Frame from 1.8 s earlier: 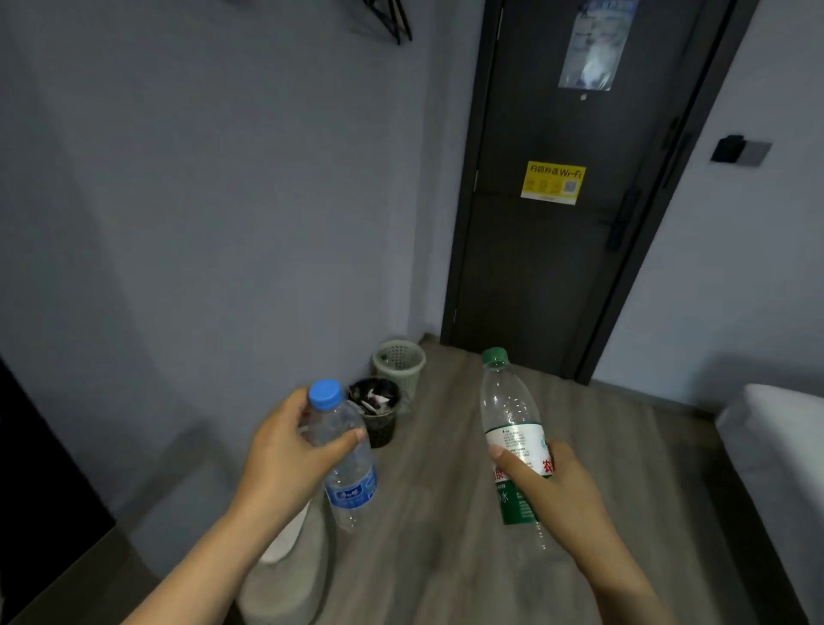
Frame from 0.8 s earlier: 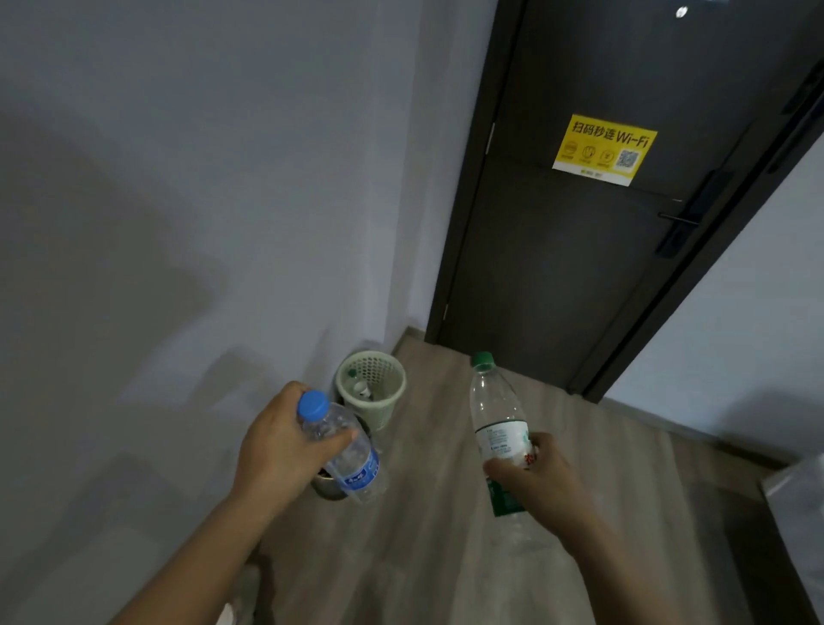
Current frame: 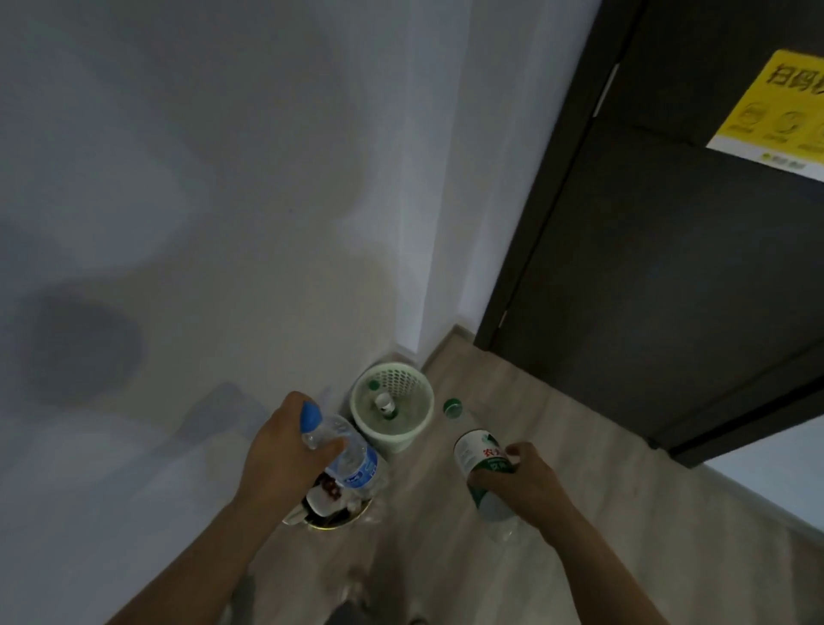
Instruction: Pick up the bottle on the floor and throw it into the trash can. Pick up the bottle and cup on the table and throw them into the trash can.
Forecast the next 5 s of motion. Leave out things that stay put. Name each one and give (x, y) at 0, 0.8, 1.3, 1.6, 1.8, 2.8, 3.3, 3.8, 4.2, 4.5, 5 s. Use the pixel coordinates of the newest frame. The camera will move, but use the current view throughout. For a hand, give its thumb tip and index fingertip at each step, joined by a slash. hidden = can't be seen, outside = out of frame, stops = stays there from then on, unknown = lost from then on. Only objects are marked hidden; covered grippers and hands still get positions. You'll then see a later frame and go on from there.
clear bottle with blue cap and label: (345, 454) (370, 387) (391, 395) (391, 395) (391, 395) (391, 395) hidden hidden hidden hidden hidden
clear bottle with green cap and label: (482, 464) (459, 377) (452, 378) (433, 372) (405, 354) (396, 317) hidden hidden hidden hidden hidden
left hand: (340, 438)/(312, 421) (370, 352)/(358, 340) (378, 372)/(367, 369) (365, 376)/(359, 371) (355, 379)/(349, 374) (296, 347)/(274, 332) outside unknown
right hand: (470, 472)/(505, 447) (451, 378)/(471, 372) (444, 379)/(458, 375) (423, 373)/(434, 372) (399, 353)/(412, 349) (348, 299)/(328, 289) outside unknown

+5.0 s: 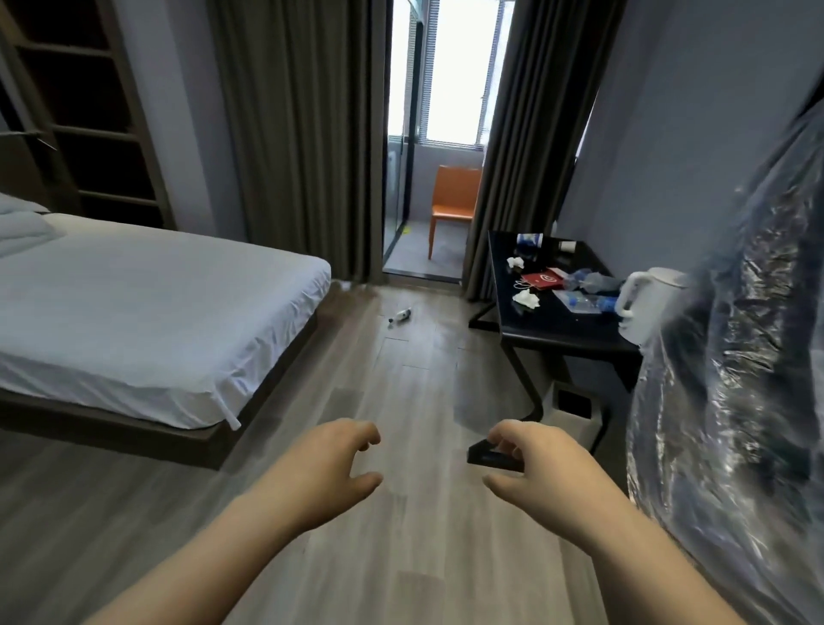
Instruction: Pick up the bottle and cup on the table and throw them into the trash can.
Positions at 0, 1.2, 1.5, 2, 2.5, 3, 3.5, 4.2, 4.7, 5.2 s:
left hand: (390, 470)/(389, 433) (362, 261)/(363, 256) (352, 241)/(353, 237) (362, 229)/(364, 227) (375, 220)/(375, 220) (379, 214)/(380, 215) (395, 219)/(395, 221) (403, 269)/(400, 270) (404, 302)/(400, 302) (406, 314)/(403, 313)
right hand: (484, 470)/(482, 434) (398, 258)/(403, 253) (384, 238)/(391, 236) (388, 231)/(393, 230) (402, 222)/(405, 223) (403, 218)/(407, 220) (417, 222)/(420, 224) (421, 264)/(424, 267) (416, 298)/(419, 300) (415, 310)/(419, 313)

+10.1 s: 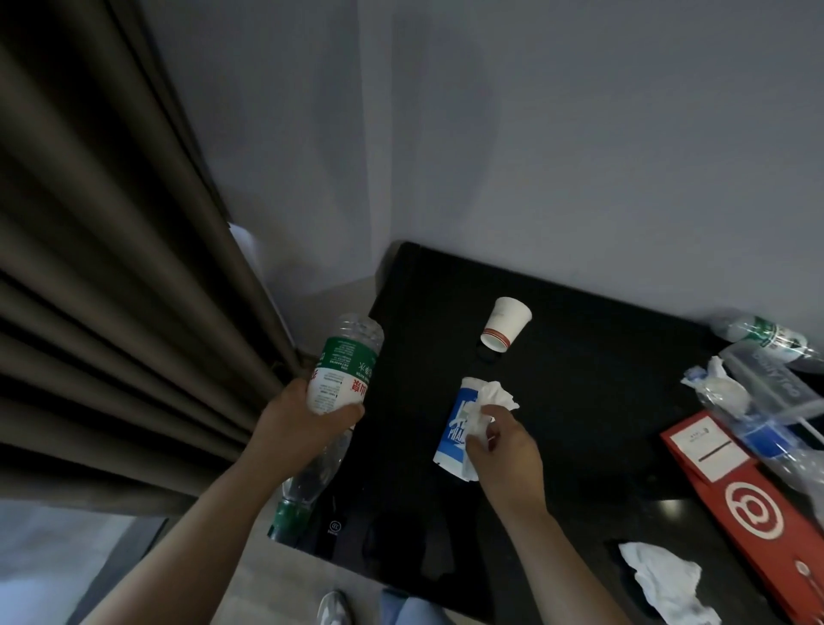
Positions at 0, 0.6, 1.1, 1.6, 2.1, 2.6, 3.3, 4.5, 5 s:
clear bottle with green cap and label: (332, 412) (303, 408) (294, 402) (336, 374) (326, 357) outside hidden hidden hidden
crumpled white tissue: (489, 410) (465, 413) (477, 400) (489, 386) (560, 427) hidden hidden hidden hidden
blue and white paper cup: (465, 429) (465, 425) (469, 414) (488, 395) (543, 428) outside hidden hidden hidden
left hand: (359, 403)/(328, 392) (332, 398)/(294, 393) (322, 393)/(287, 392) (364, 366)/(328, 354) (365, 363)/(347, 331) outside/(628, 617) unknown
right hand: (471, 432)/(479, 406) (444, 423)/(493, 393) (428, 423)/(493, 378) (454, 409)/(523, 359) (474, 436)/(633, 394) unknown

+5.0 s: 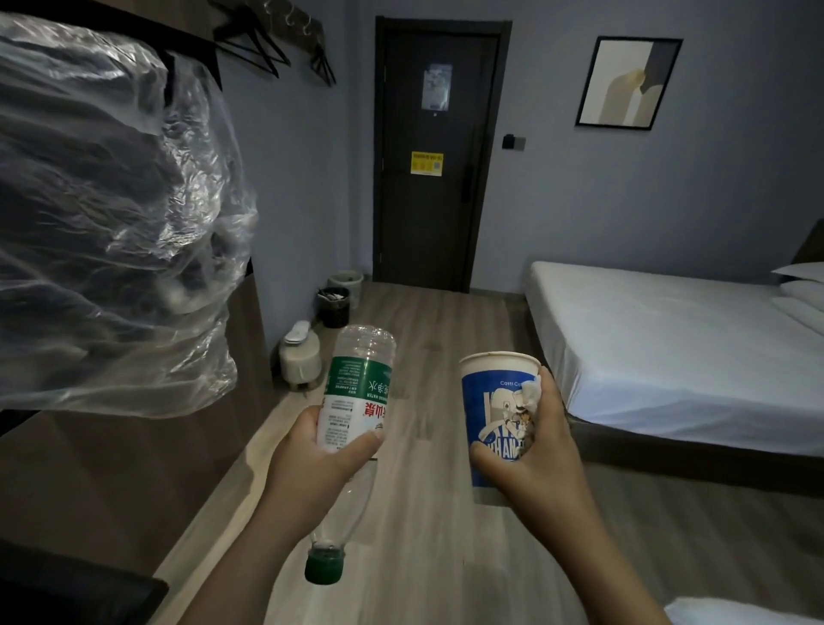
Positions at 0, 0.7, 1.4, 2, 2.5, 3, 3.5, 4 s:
clear bottle with green cap and label: (348, 441) (354, 282) (375, 237) (349, 215) (354, 201) (348, 197) (335, 194) (334, 195)
crumpled white tissue: (518, 411) (434, 269) (436, 225) (401, 207) (398, 193) (388, 193) (368, 193) (361, 192)
blue and white paper cup: (500, 424) (428, 284) (431, 236) (399, 216) (395, 201) (387, 201) (368, 201) (361, 198)
left hand: (383, 437)/(357, 414) (369, 274)/(356, 277) (387, 233)/(378, 233) (357, 209)/(350, 217) (361, 197)/(355, 199) (355, 192)/(347, 197) (341, 189)/(334, 194) (338, 192)/(332, 193)
right hand: (467, 455)/(528, 363) (411, 291)/(437, 250) (421, 240)/(436, 213) (389, 217)/(402, 198) (389, 203)/(395, 188) (381, 201)/(386, 189) (362, 200)/(367, 190) (357, 198)/(359, 189)

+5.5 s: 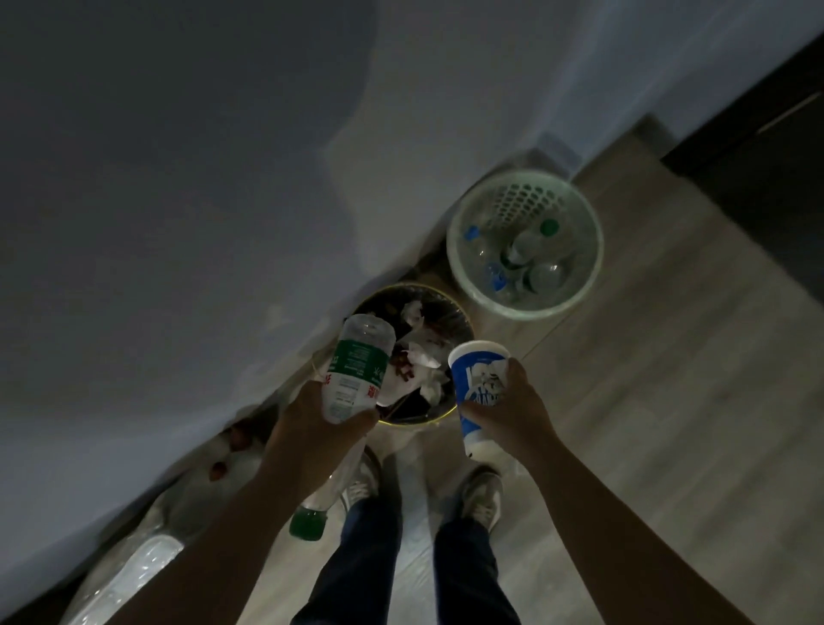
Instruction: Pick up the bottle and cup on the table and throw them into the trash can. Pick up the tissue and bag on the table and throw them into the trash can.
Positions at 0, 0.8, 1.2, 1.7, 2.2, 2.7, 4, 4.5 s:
clear bottle with green cap and label: (345, 412) (340, 381) (358, 374) (447, 346) (544, 293) (547, 268) (547, 268) hidden
crumpled white tissue: (489, 384) (426, 336) (457, 377) hidden hidden hidden hidden hidden
blue and white paper cup: (482, 397) (421, 339) (444, 354) (444, 354) (444, 354) (444, 354) hidden hidden
left hand: (378, 412)/(348, 395) (362, 383)/(340, 371) (380, 377)/(353, 357) (458, 353)/(418, 332) (540, 305)/(503, 278) (518, 279)/(507, 263) unknown
right hand: (462, 405)/(495, 363) (406, 348)/(441, 320) (446, 381)/(459, 366) (528, 392)/(535, 369) (594, 408)/(597, 387) (601, 409)/(603, 392) unknown

